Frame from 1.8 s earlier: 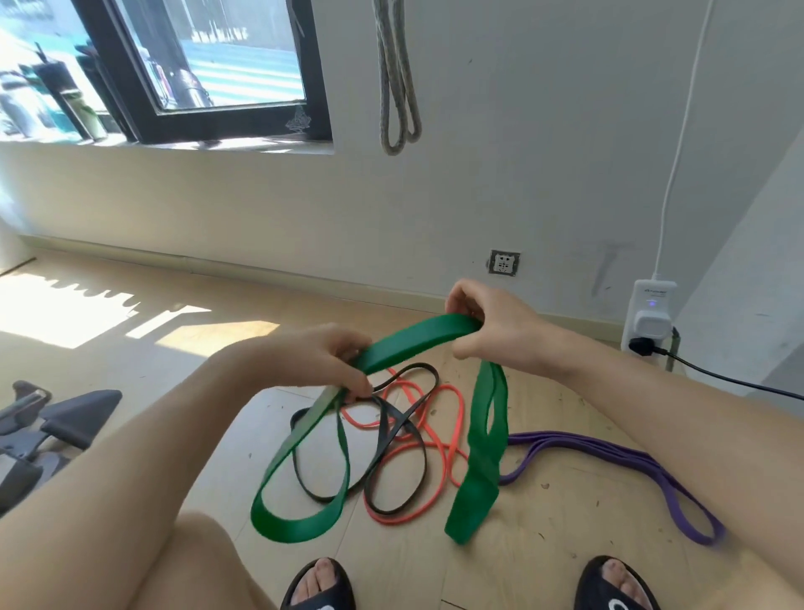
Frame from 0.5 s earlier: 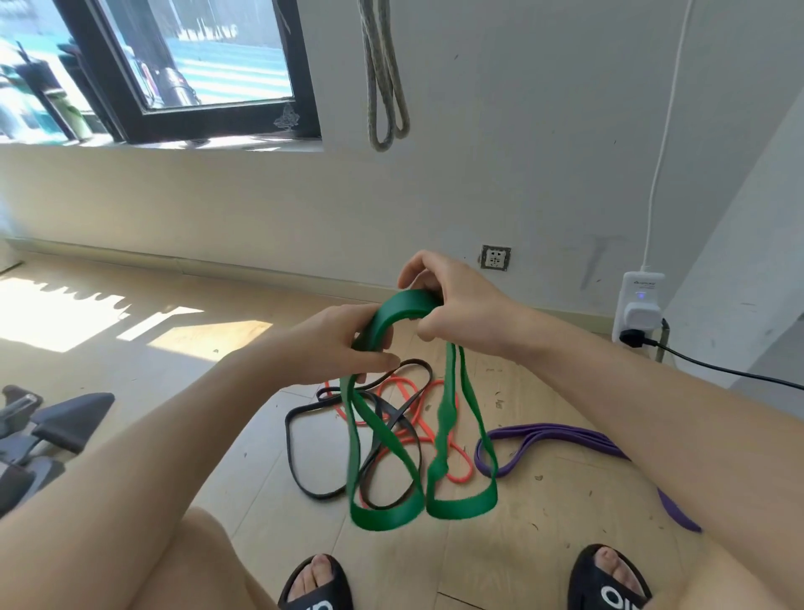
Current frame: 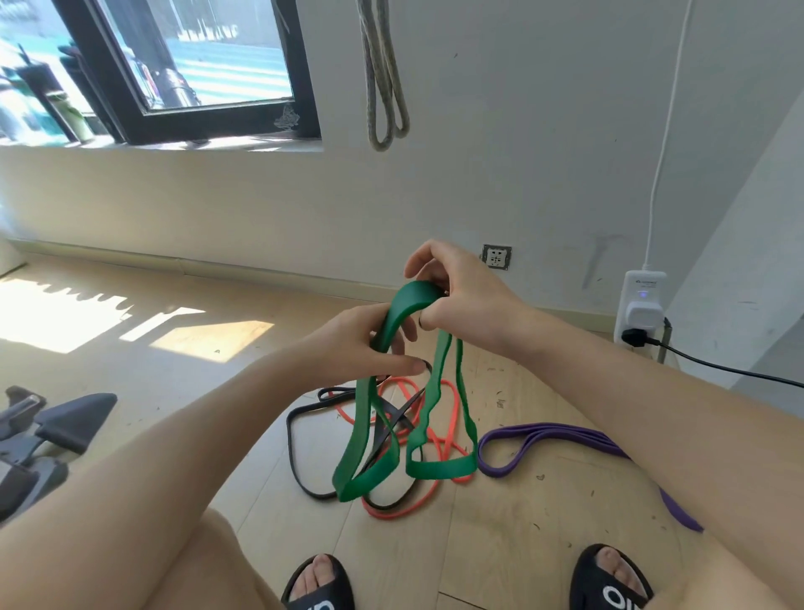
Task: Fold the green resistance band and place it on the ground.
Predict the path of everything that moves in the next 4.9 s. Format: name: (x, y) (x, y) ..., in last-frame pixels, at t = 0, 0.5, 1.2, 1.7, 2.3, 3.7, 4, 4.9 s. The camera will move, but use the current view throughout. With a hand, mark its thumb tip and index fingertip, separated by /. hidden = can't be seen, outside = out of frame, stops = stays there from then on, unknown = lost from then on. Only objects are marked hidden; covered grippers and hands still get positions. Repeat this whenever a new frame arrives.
green resistance band: (412, 297) (406, 287) (417, 279) (414, 330) (444, 341) (439, 342) (435, 326) (434, 322)
left hand: (423, 364)/(415, 337) (439, 370)/(439, 337) (442, 363)/(441, 330) (456, 351)/(445, 329) (456, 379)/(447, 333) (462, 379)/(451, 355) (455, 357)/(450, 331) (443, 378)/(444, 339)
right hand: (423, 318)/(405, 276) (414, 316)/(400, 266) (421, 309)/(406, 259) (398, 288)/(402, 243) (445, 229)/(459, 204) (500, 227)/(509, 221) (526, 249)/(533, 244) (450, 316)/(434, 287)

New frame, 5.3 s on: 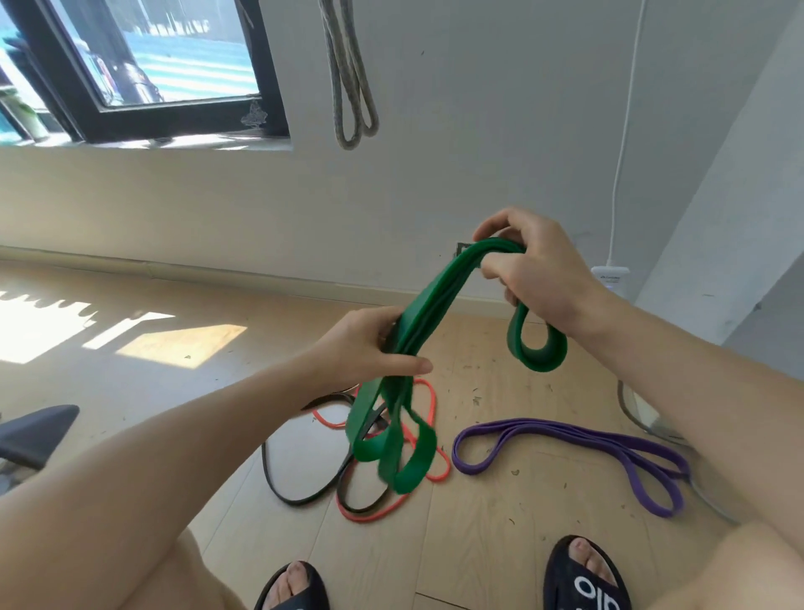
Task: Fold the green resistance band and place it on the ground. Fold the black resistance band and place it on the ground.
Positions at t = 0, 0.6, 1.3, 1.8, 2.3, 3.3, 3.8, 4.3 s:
green resistance band: (431, 306) (465, 307) (462, 310) (533, 376) (601, 443) (578, 457) (573, 454) (569, 459)
left hand: (433, 365)/(413, 347) (429, 385)/(427, 361) (422, 382)/(423, 366) (444, 416)/(443, 390) (524, 467)/(515, 468) (490, 487)/(494, 472) (482, 489)/(481, 475) (500, 518)/(482, 472)
right hand: (485, 265)/(474, 245) (491, 276)/(481, 261) (495, 280)/(485, 260) (571, 358)/(574, 362) (633, 479)/(644, 474) (617, 502)/(613, 488) (626, 491)/(624, 481) (640, 509)/(632, 484)

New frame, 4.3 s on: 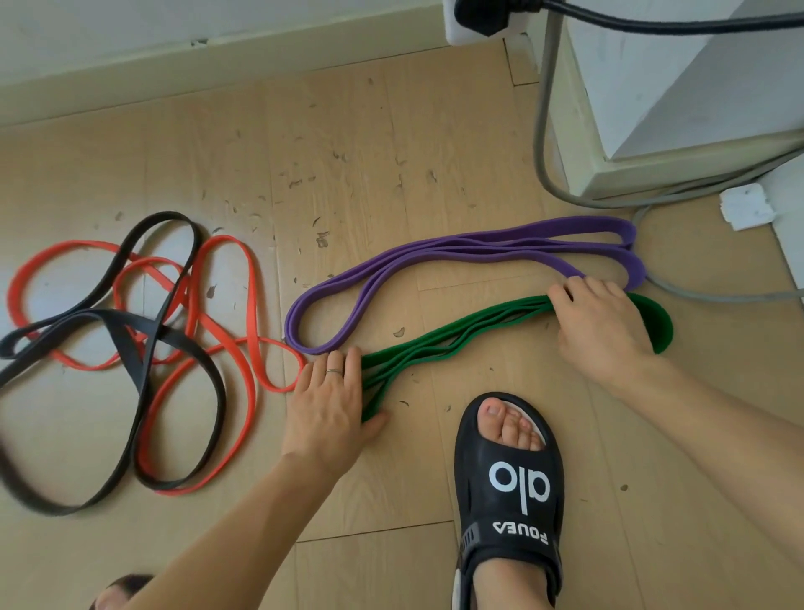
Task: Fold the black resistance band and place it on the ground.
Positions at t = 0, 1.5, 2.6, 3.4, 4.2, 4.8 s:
green resistance band: (459, 335) (429, 451) stops
black resistance band: (128, 352) outside outside outside outside hidden

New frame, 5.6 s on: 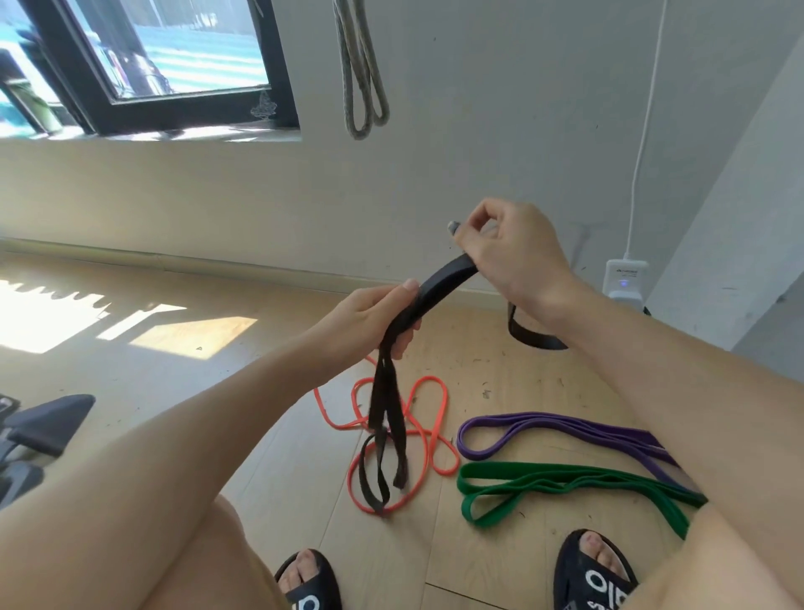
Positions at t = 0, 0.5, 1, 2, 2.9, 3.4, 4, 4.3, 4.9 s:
black resistance band: (415, 306) (397, 366) (431, 311) (396, 303) (396, 308) (407, 298) (387, 316) (438, 351) (480, 368)
left hand: (416, 282)/(419, 330) (419, 294)/(418, 333) (396, 275)/(388, 330) (398, 329)/(387, 337) (388, 330)/(380, 334) (370, 351)/(361, 350) (368, 343)/(361, 350) (378, 327)/(371, 342) (323, 407)/(335, 396)
right hand: (452, 219)/(463, 242) (405, 266)/(415, 312) (479, 271)/(479, 305) (386, 248)/(416, 299) (398, 326)/(404, 324) (429, 263)/(446, 289) (390, 288)/(441, 314) (386, 318)/(404, 333) (424, 276)/(437, 295)

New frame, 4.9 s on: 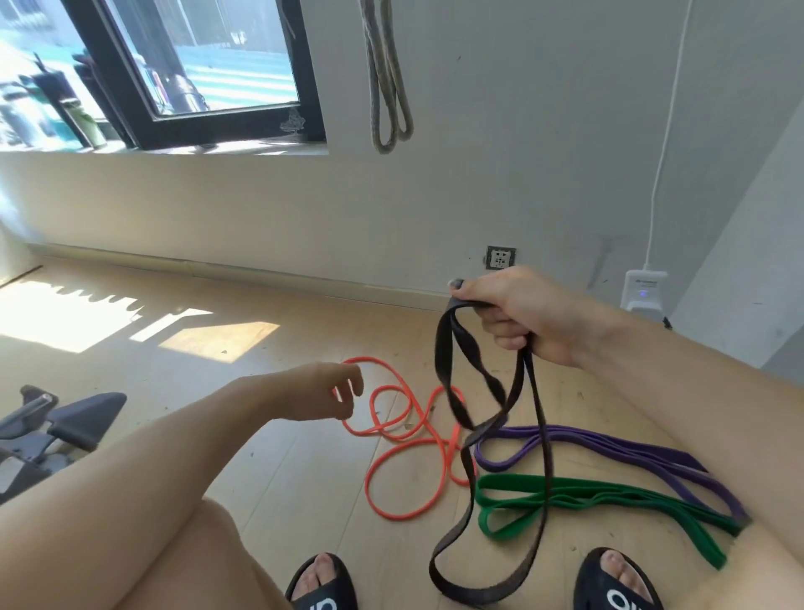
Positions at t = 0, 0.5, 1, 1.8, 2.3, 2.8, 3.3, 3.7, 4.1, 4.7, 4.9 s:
black resistance band: (502, 377) (483, 325) (483, 294) (489, 314) (482, 320) (456, 402) (429, 349) (425, 344) (426, 341) (424, 341) (431, 333)
left hand: (346, 411)/(358, 401) (407, 400)/(404, 396) (348, 423)/(351, 412) (345, 422)/(334, 413) (328, 393)/(320, 388) (437, 375)/(448, 353) (417, 372)/(405, 372) (405, 353)/(402, 348) (412, 356)/(404, 359) (413, 371)/(409, 361) (416, 344)/(418, 340)
right hand: (449, 286)/(461, 305) (454, 270)/(454, 291) (484, 268)/(494, 282) (487, 291)/(497, 297) (477, 302)/(488, 309) (405, 323)/(424, 352) (446, 373)/(438, 366) (442, 371)/(436, 352) (441, 373)/(438, 363) (433, 361)/(421, 337) (443, 363)/(427, 326)

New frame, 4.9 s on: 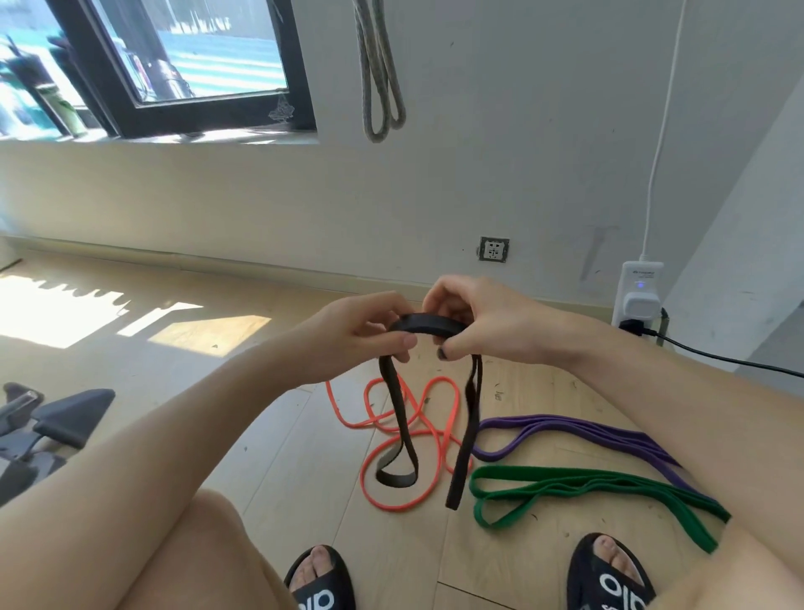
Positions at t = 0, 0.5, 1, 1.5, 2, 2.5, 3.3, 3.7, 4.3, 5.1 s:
black resistance band: (427, 325) (420, 313) (422, 327) (416, 308) (420, 313) (409, 353) (410, 376) (430, 353) (435, 353) (444, 365)
left hand: (412, 336)/(414, 332) (408, 324)/(407, 328) (414, 292)/(417, 297) (419, 321)/(406, 322) (423, 318)/(417, 327) (412, 285)/(412, 298) (412, 268)/(411, 288) (373, 245)/(383, 267) (385, 369)/(380, 358) (434, 412)/(436, 369)
right hand: (440, 354)/(423, 318) (431, 339)/(420, 310) (418, 356)/(414, 326) (423, 319)/(421, 323) (414, 335)/(418, 333) (392, 372)/(401, 317) (387, 345)/(391, 335) (402, 350)/(407, 338) (441, 379)/(440, 361) (439, 383)/(446, 367)

